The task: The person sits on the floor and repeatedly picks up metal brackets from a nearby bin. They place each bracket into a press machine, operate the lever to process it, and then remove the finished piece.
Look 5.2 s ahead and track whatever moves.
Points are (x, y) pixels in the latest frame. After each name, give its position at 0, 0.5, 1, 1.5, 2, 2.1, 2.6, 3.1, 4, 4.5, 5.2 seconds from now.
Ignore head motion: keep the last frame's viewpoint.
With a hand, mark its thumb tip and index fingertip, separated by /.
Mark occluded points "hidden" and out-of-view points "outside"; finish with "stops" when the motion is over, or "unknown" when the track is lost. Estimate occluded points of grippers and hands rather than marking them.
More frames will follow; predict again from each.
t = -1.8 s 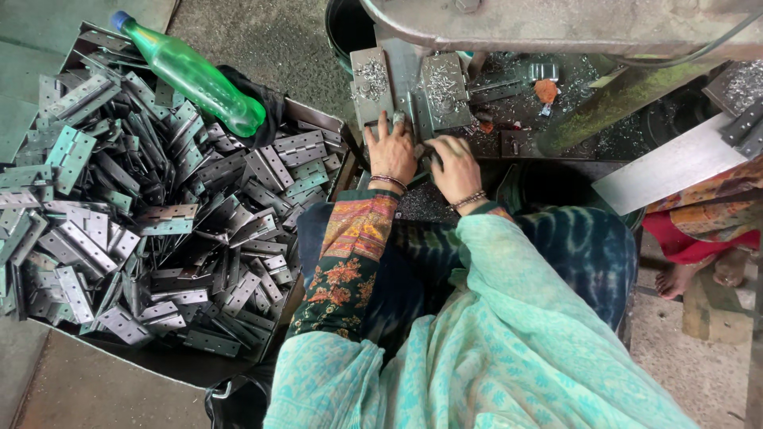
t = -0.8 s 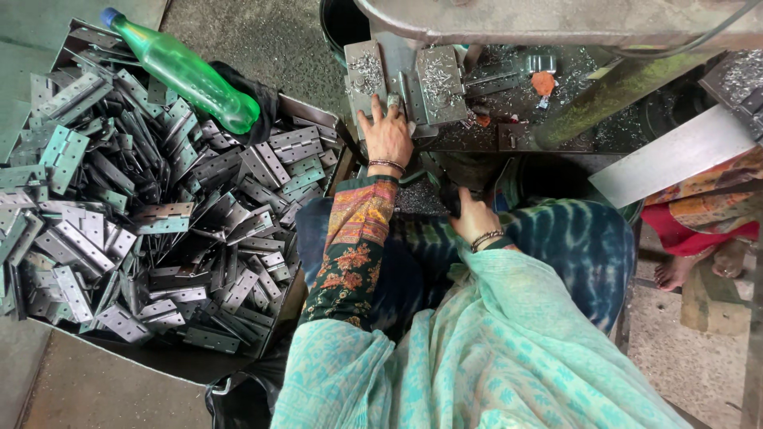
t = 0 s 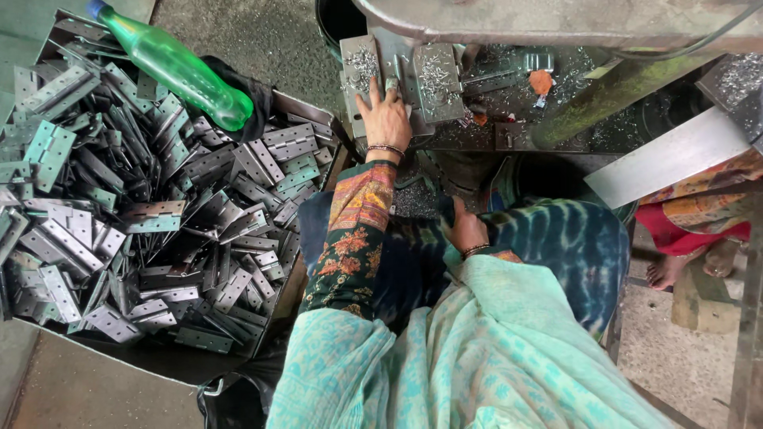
steel hinge bracket: (398, 77) (400, 69) (399, 60) (397, 52) (390, 53) (390, 53) (390, 53) (390, 53) (390, 53) (390, 53) (392, 44)
steel hinge bracket: hidden hidden hidden hidden hidden hidden (244, 158) (255, 149) (304, 111) (404, 103) (400, 86)
press lever with dark handle: (447, 210) (450, 196) (451, 201) (452, 208) (446, 197) (444, 196) (442, 196) (443, 195) (447, 194) (446, 196) (447, 205)
left hand: (403, 112)/(398, 106) (400, 101)/(397, 94) (398, 111)/(396, 99) (400, 99)/(397, 90) (383, 115)/(374, 95) (360, 125)/(351, 106) (277, 168)/(244, 153) (300, 162)/(272, 145) (298, 122)/(280, 93) (413, 148)/(415, 131) (403, 132)/(411, 108)
right hand: (444, 221)/(456, 195) (451, 218)/(463, 189) (446, 218)/(461, 189) (453, 222)/(461, 193) (443, 214)/(454, 184) (440, 211)/(451, 180) (438, 213)/(449, 181) (439, 211)/(451, 180) (445, 212)/(460, 182) (445, 216)/(458, 186) (443, 223)/(457, 195)

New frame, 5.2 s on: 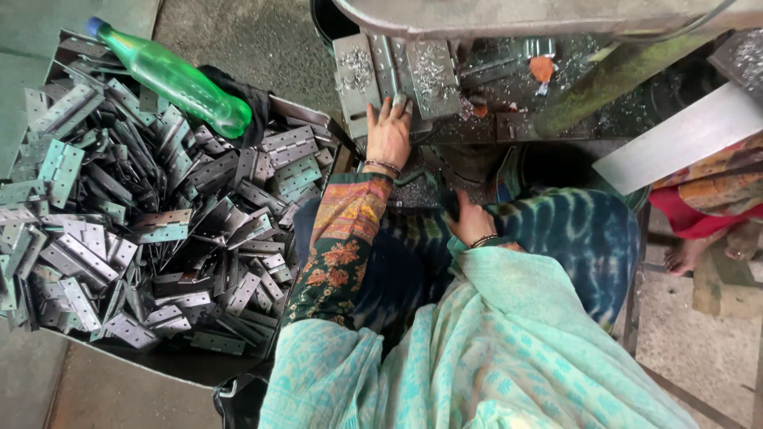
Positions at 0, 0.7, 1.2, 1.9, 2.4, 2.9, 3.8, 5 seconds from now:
steel hinge bracket: (396, 88) (395, 86) (392, 76) (395, 82) (389, 70) (389, 65) (392, 127) (397, 105)
press lever with dark handle: (451, 203) (451, 210) (448, 207) (451, 219) (448, 207) (446, 197) (445, 183) (447, 196)
left hand: (402, 133)/(409, 109) (403, 127)/(408, 108) (393, 120)/(394, 109) (392, 109)/(391, 101) (392, 104)/(388, 97) (395, 106)/(388, 97) (393, 137)/(392, 122) (401, 128)/(397, 124)
right hand: (447, 221)/(460, 192) (444, 219)/(460, 195) (444, 221)/(460, 194) (440, 225)/(459, 202) (446, 222)/(461, 195) (446, 218)/(459, 193) (440, 190)/(457, 166) (444, 213)/(455, 177)

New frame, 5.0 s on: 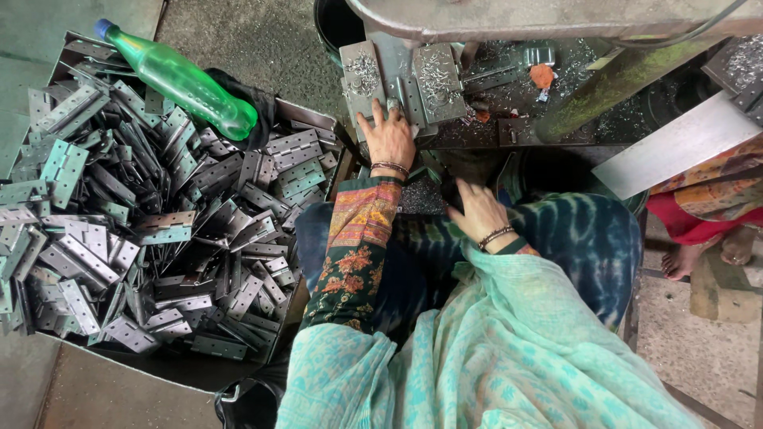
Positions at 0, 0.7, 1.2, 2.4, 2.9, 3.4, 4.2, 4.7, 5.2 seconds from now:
steel hinge bracket: (403, 101) (401, 93) (399, 85) (394, 55) (385, 60) (385, 60) (385, 60) (385, 60) (378, 31)
steel hinge bracket: hidden hidden hidden hidden hidden (283, 135) (298, 116) (399, 105) (391, 72)
press lever with dark handle: (452, 193) (454, 205) (453, 211) (455, 206) (450, 195) stops
left hand: (405, 125)/(401, 122) (398, 122)/(397, 114) (399, 114)/(397, 108) (402, 103)/(396, 96) (383, 113)/(372, 98) (296, 146)/(291, 125) (309, 117)/(289, 101) (406, 148)/(408, 119) (399, 122)/(404, 106)
right hand: (450, 211)/(460, 175) (450, 217)/(463, 189) (449, 221)/(464, 193) (449, 221)/(464, 193) (451, 214)/(458, 180) (445, 209)/(454, 176) (448, 214)/(460, 179) (449, 214)/(460, 177) (448, 213)/(463, 183)

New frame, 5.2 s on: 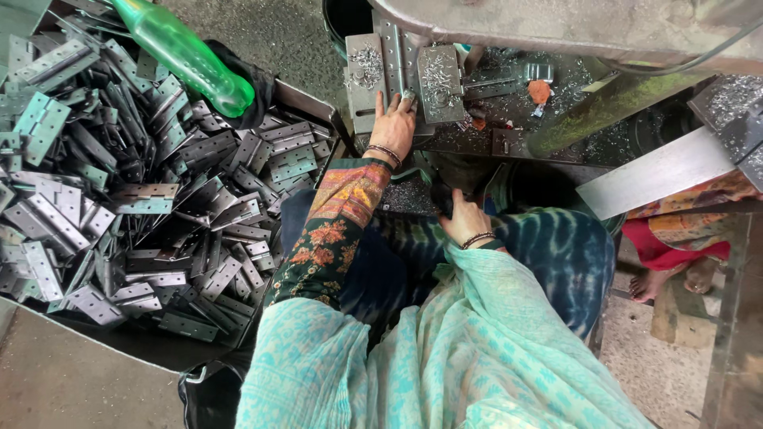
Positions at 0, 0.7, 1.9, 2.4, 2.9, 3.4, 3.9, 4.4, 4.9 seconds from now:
steel hinge bracket: (401, 75) (403, 74) (398, 69) (399, 61) (398, 67) (397, 83) (401, 103) (398, 127) (428, 116)
press lever with dark handle: (444, 199) (444, 212) (443, 198) (442, 203) (439, 216) (440, 200) (440, 202) (441, 199) (433, 157)
left hand: (403, 124)/(409, 109) (398, 120)/(398, 108) (394, 113)/(394, 99) (400, 106)/(396, 97) (398, 101)/(395, 92) (406, 126)/(393, 121) (398, 136)/(395, 118) (397, 149)/(402, 136) (400, 121)/(395, 104)
right hand: (441, 219)/(458, 192) (438, 226)/(454, 196) (442, 221)/(457, 192) (437, 215)/(453, 189) (432, 221)/(449, 197) (440, 218)/(454, 194) (439, 220)/(454, 195) (435, 206)/(453, 186) (448, 134)/(453, 120)

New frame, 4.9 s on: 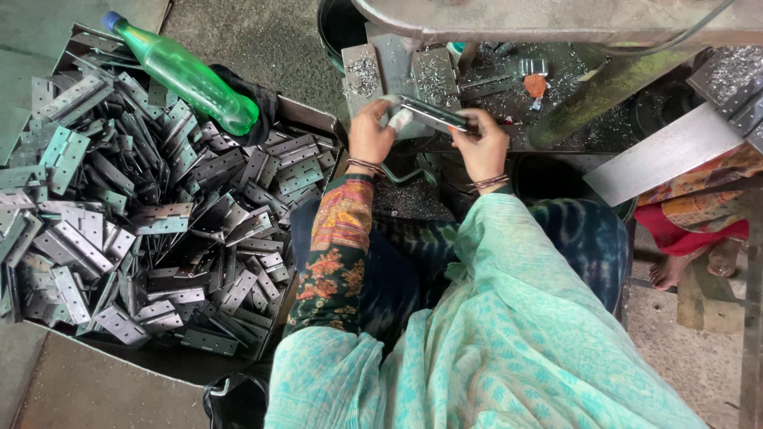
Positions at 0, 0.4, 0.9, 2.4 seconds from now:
steel hinge bracket: (430, 114) (406, 107) (400, 93) (400, 73)
press lever with dark handle: (439, 155) (427, 148) (450, 209) (450, 208)
left hand: (403, 121)/(397, 105) (411, 139)/(400, 125) (409, 124)/(400, 121) (402, 112)/(397, 104)
right hand: (452, 131)/(456, 116) (427, 151)/(422, 132) (445, 223)/(458, 191) (444, 220)/(457, 194)

